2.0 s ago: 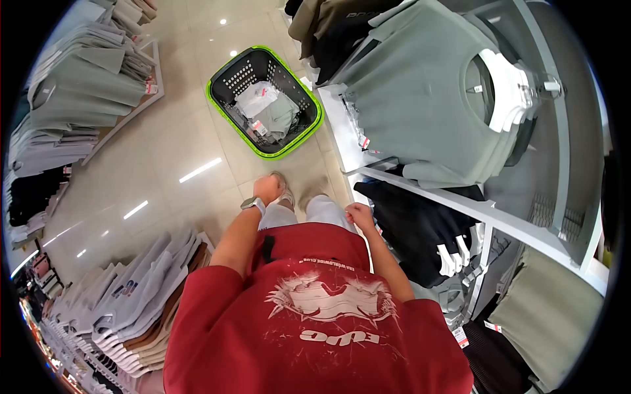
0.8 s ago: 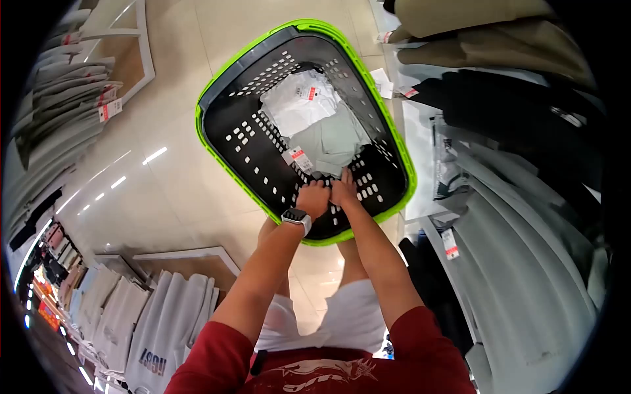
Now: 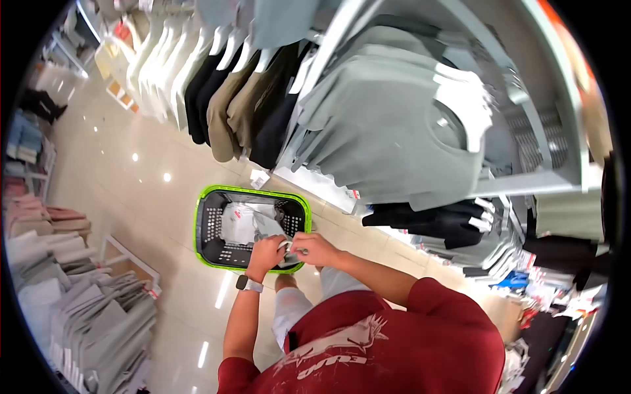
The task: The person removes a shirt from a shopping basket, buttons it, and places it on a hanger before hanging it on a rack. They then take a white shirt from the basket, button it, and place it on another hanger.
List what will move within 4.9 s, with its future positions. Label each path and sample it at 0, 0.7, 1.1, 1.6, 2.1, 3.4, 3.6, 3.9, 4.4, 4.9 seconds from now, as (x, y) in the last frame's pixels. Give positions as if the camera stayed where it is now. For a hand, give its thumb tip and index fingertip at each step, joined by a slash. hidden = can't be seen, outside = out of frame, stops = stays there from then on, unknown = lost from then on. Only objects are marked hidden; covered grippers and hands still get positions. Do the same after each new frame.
pale green collared shirt: (276, 236) (307, 248) (321, 244) (325, 235) (352, 262) (417, 292) (425, 294) (441, 288) (454, 288) (467, 285)
left hand: (284, 247)/(285, 240) (298, 283)/(297, 279) (311, 266)/(295, 250) (352, 261)/(339, 252) (390, 323)/(379, 302) (439, 326)/(436, 322) (447, 323)/(445, 320) (473, 311)/(473, 307) (479, 307)/(476, 305) (489, 301)/(489, 299)
right hand: (300, 253)/(295, 252) (382, 257)/(378, 253) (418, 243)/(409, 250) (416, 213)/(403, 214) (434, 268)/(425, 261) (465, 305)/(455, 307) (471, 291)/(463, 293) (473, 300)/(465, 309) (479, 298)/(476, 306) (488, 293)/(482, 298)

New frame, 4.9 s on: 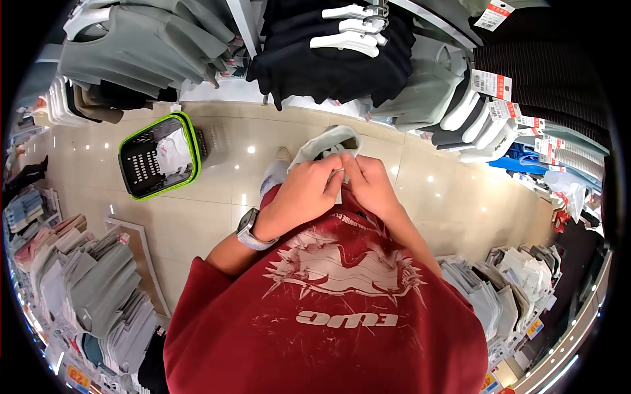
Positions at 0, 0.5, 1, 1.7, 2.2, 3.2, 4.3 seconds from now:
pale green collared shirt: (327, 148) (390, 146) (465, 158) (472, 163) (472, 169) (477, 175) (480, 178)
left hand: (341, 175)/(341, 172) (424, 158)/(422, 169) (468, 169)/(467, 178) (476, 173)/(478, 181) (473, 177)/(477, 178) (486, 180)/(484, 180) (482, 189)/(480, 194)
right hand: (345, 157)/(348, 171) (425, 151)/(424, 167) (469, 167)/(465, 172) (472, 177)/(471, 173) (474, 183)/(475, 178) (475, 173)/(471, 182) (484, 185)/(483, 185)

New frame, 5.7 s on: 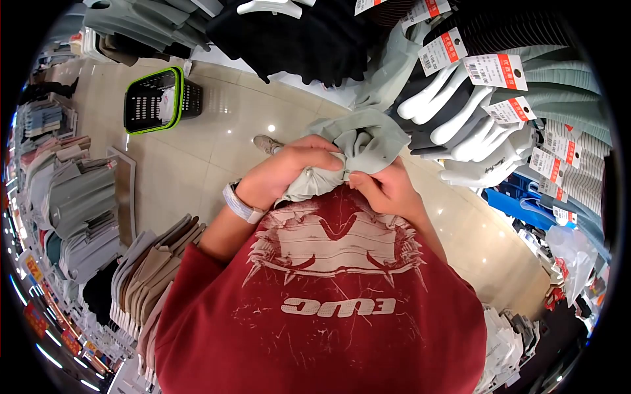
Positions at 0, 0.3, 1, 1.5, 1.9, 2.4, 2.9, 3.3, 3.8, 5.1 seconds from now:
pale green collared shirt: (350, 150) (351, 147) (349, 135) (326, 149) (340, 129) (341, 131) (340, 110) (312, 96) (294, 107) (350, 102)
white plastic hanger: (424, 96) (424, 96) (424, 96) (424, 96) (424, 96) (424, 96) (424, 96) (423, 96) (433, 117) (360, 128)
left hand: (336, 159)/(341, 153) (339, 162)/(344, 156) (342, 191)/(319, 187) (317, 209)/(295, 199) (308, 141)/(294, 130) (305, 99)/(303, 99) (292, 99)/(301, 90) (290, 114)/(286, 111) (266, 102)/(261, 106) (349, 99)/(343, 94)
right hand: (353, 175)/(354, 174) (357, 177)/(354, 170) (383, 148)/(389, 166) (336, 138)/(337, 134) (366, 122)/(356, 110) (381, 152)/(370, 134) (418, 102)/(416, 101) (443, 60)/(454, 54) (451, 77)/(450, 81) (368, 145)/(372, 131)

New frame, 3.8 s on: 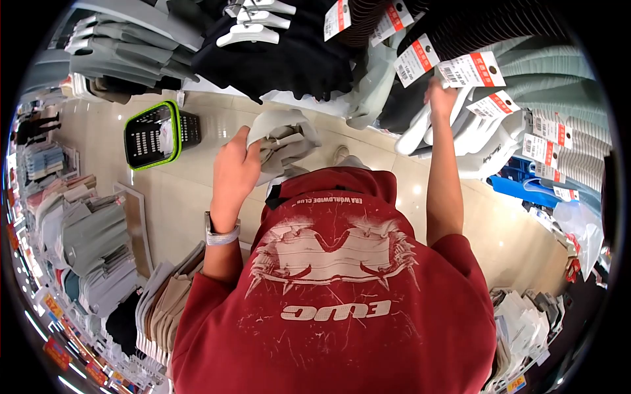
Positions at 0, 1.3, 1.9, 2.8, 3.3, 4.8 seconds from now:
pale green collared shirt: (284, 140) (333, 129) (338, 152) (287, 173) (290, 162) (246, 73)
white plastic hanger: (422, 120) (349, 152) (333, 134) (248, 160) (246, 134) (250, 46)
left hand: (257, 140)/(253, 143) (329, 131)/(324, 127) (308, 163)/(296, 139) (233, 193)/(228, 165) (234, 165)/(221, 145) (217, 63)/(209, 65)
right hand: (433, 77)/(433, 81) (357, 165)/(360, 150) (355, 128)/(375, 106) (367, 131)/(366, 127) (374, 142)/(388, 151) (280, 72)/(283, 66)

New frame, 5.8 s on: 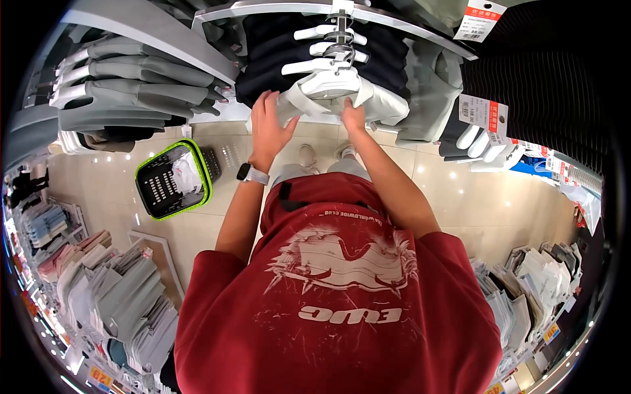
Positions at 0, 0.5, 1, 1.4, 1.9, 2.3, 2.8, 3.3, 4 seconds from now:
left hand: (297, 114)/(279, 92) (342, 132)/(348, 128) (333, 147)/(330, 137) (337, 148)/(331, 141) (342, 144)/(335, 139) (344, 142)/(340, 141) (344, 144)/(342, 141) (350, 134)/(341, 137) (351, 133)/(341, 137)
right hand: (342, 96)/(347, 98) (370, 124)/(364, 126) (376, 124)/(367, 125) (346, 140)/(344, 142) (348, 144)/(348, 143) (348, 145)/(351, 143) (351, 146)/(349, 145) (349, 138)/(349, 134) (352, 138)/(348, 135)

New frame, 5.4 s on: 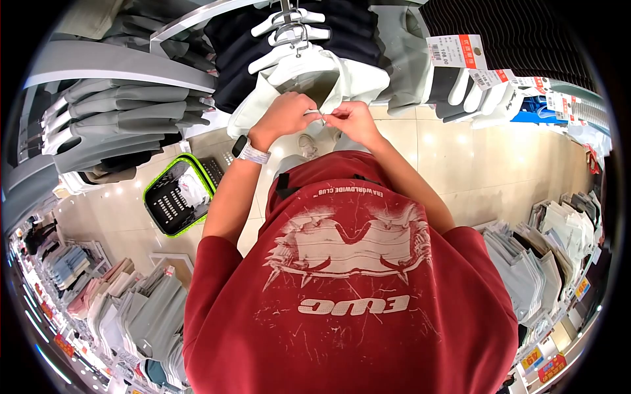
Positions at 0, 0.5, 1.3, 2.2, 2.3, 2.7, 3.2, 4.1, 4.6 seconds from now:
left hand: (319, 116)/(314, 112) (317, 116)/(314, 113) (318, 110)/(315, 111) (323, 109)/(314, 113) (321, 109)/(316, 113) (322, 106)/(318, 108) (324, 105)/(315, 109) (311, 114)/(313, 108) (296, 113)/(293, 106)
right hand: (327, 116)/(327, 115) (326, 118)/(327, 117) (328, 115)/(327, 114) (322, 116)/(330, 113) (324, 114)/(329, 111) (328, 109)/(325, 107) (327, 115)/(324, 110) (316, 98)/(313, 105) (324, 100)/(325, 102)

